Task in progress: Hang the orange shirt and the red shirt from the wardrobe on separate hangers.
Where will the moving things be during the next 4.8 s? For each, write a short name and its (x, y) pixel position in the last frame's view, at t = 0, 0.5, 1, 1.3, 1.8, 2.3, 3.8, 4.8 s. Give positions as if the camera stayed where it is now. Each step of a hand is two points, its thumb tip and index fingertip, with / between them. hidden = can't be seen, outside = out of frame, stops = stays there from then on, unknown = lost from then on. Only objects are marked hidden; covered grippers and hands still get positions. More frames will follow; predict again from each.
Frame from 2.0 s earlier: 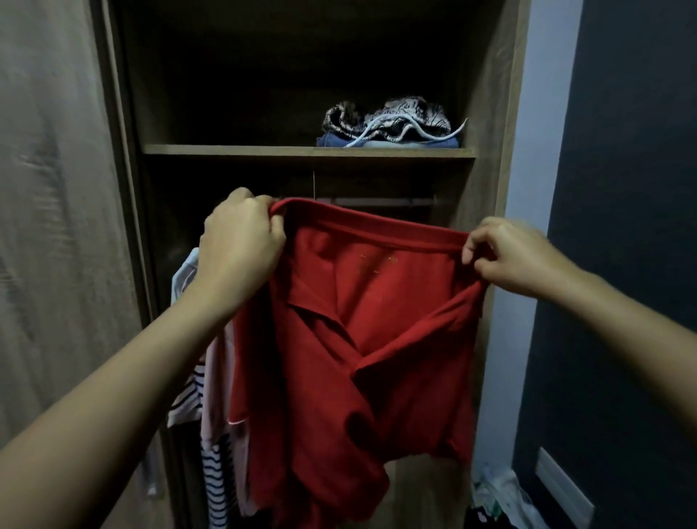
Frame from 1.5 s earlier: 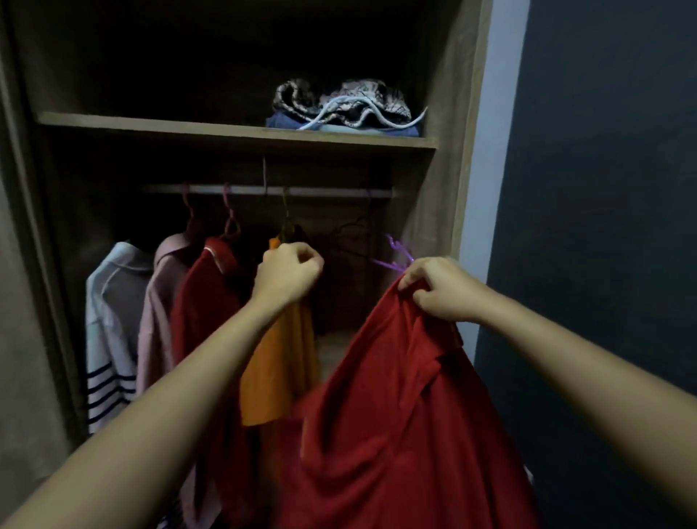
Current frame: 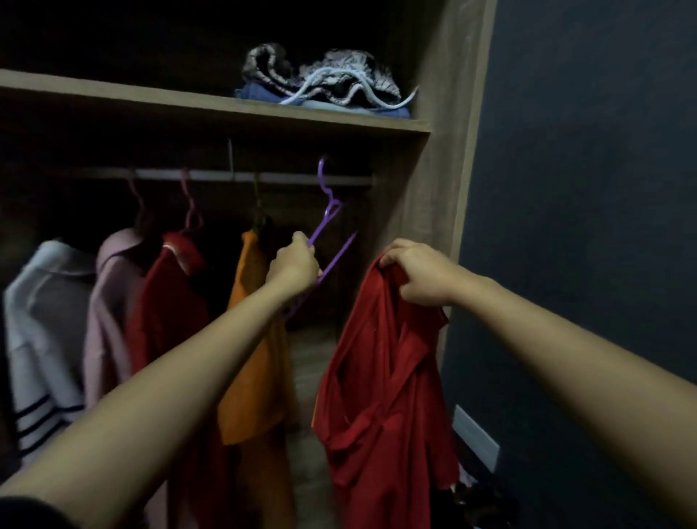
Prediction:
red polo shirt: (387, 404) (353, 369) (355, 365) (403, 376) (415, 440) (381, 446) (297, 452) (315, 330)
purple plastic hanger: (325, 235) (220, 262) (251, 248) (295, 226) (414, 303) (406, 301) (352, 263) (315, 188)
left hand: (309, 245)/(309, 248) (129, 294)/(140, 300) (169, 272)/(182, 271) (319, 384)/(317, 355) (256, 382)/(272, 348) (300, 333)/(295, 315) (273, 309)/(256, 315) (254, 253)/(263, 234)
right hand: (406, 285)/(379, 263) (368, 239)/(361, 213) (275, 194)/(298, 202) (324, 164)/(352, 192) (447, 273)/(472, 290) (445, 286)/(446, 306) (334, 255)/(312, 263) (298, 201)/(299, 200)

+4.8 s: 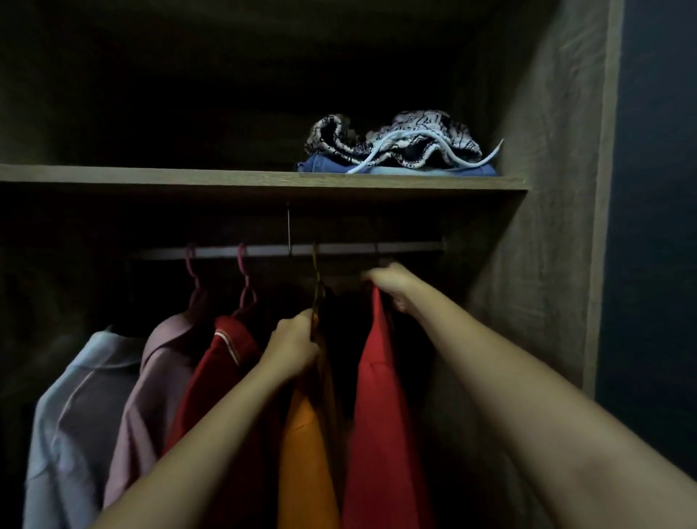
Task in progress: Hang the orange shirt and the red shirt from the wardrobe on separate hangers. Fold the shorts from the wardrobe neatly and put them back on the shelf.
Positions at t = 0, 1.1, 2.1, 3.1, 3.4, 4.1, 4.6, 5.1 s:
red polo shirt: (381, 436) (393, 384) stops
black and white patterned shorts: (397, 143) (375, 139) outside outside outside hidden outside outside
left hand: (308, 341)/(319, 316) (325, 154)/(326, 85) unknown
right hand: (358, 277)/(358, 275) (342, 166)/(350, 150) outside (696, 220)/(651, 191) outside outside (539, 326)/(576, 326) (545, 400)/(522, 325)

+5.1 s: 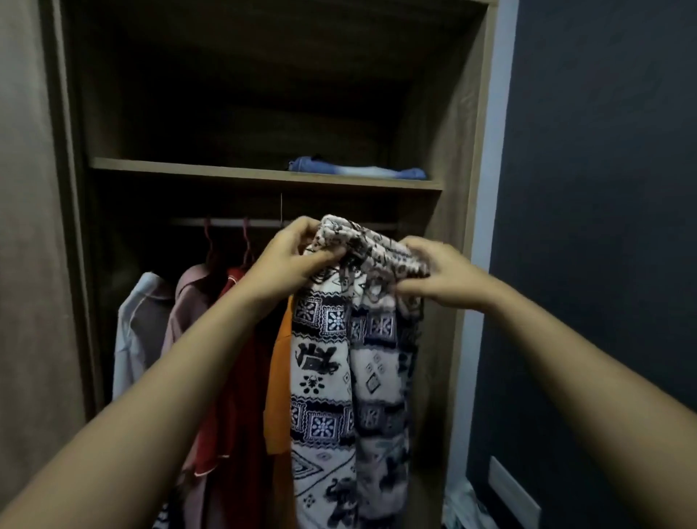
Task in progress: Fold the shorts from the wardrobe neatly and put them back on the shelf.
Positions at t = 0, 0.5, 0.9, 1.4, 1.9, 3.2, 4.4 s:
black and white patterned shorts: (354, 376) (370, 407) (328, 426) (316, 423) (383, 387) (387, 391) (325, 434)
left hand: (345, 256)/(337, 241) (327, 284)/(334, 251) (332, 303)/(310, 267) (297, 359)/(283, 340) (360, 413)/(347, 383) (270, 456)/(267, 459) (352, 327)/(346, 345)
right hand: (390, 289)/(389, 258) (374, 278)/(377, 255) (354, 341)/(350, 293) (306, 299)/(307, 275) (361, 261)/(359, 242) (451, 257)/(441, 248) (360, 373)/(344, 357)

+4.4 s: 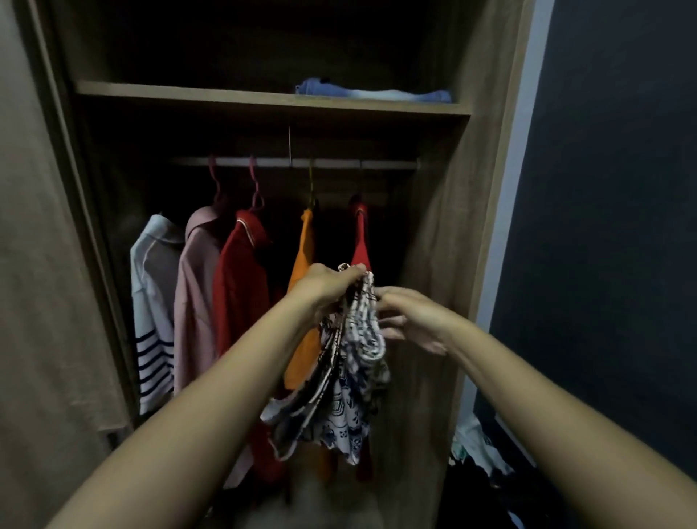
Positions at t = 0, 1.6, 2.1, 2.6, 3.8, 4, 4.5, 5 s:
black and white patterned shorts: (340, 371) (354, 287) (338, 250) (355, 263) (361, 289) (364, 285) (366, 152) (362, 38)
left hand: (366, 268)/(360, 286) (283, 239)/(301, 212) (272, 202)/(241, 150) (293, 219)/(290, 180) (310, 288)/(322, 272) (300, 293)/(305, 244) (303, 133)/(258, 73) outside
right hand: (375, 313)/(358, 298) (406, 221)/(392, 233) (424, 212)/(426, 179) (423, 238)/(411, 223) (429, 237)/(401, 247) (428, 285)/(415, 239) (443, 132)/(450, 112) (420, 16)/(413, 12)

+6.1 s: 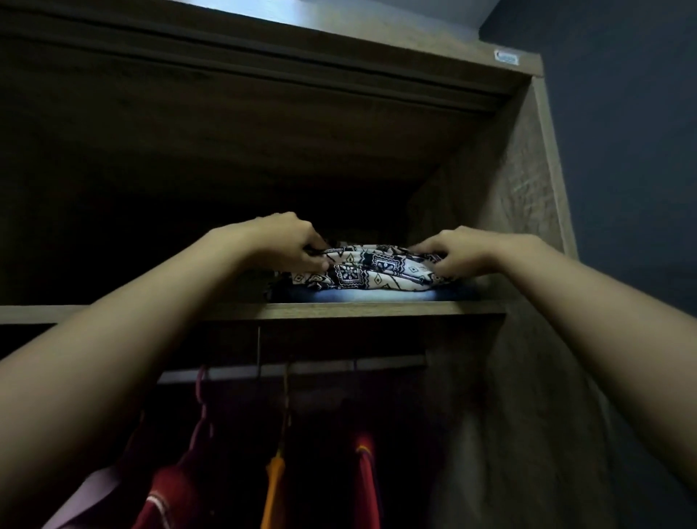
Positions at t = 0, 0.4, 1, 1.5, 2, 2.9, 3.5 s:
left hand: (331, 264)/(330, 249) (319, 234)/(318, 187) unknown
right hand: (425, 266)/(404, 248) (430, 276)/(430, 228) unknown

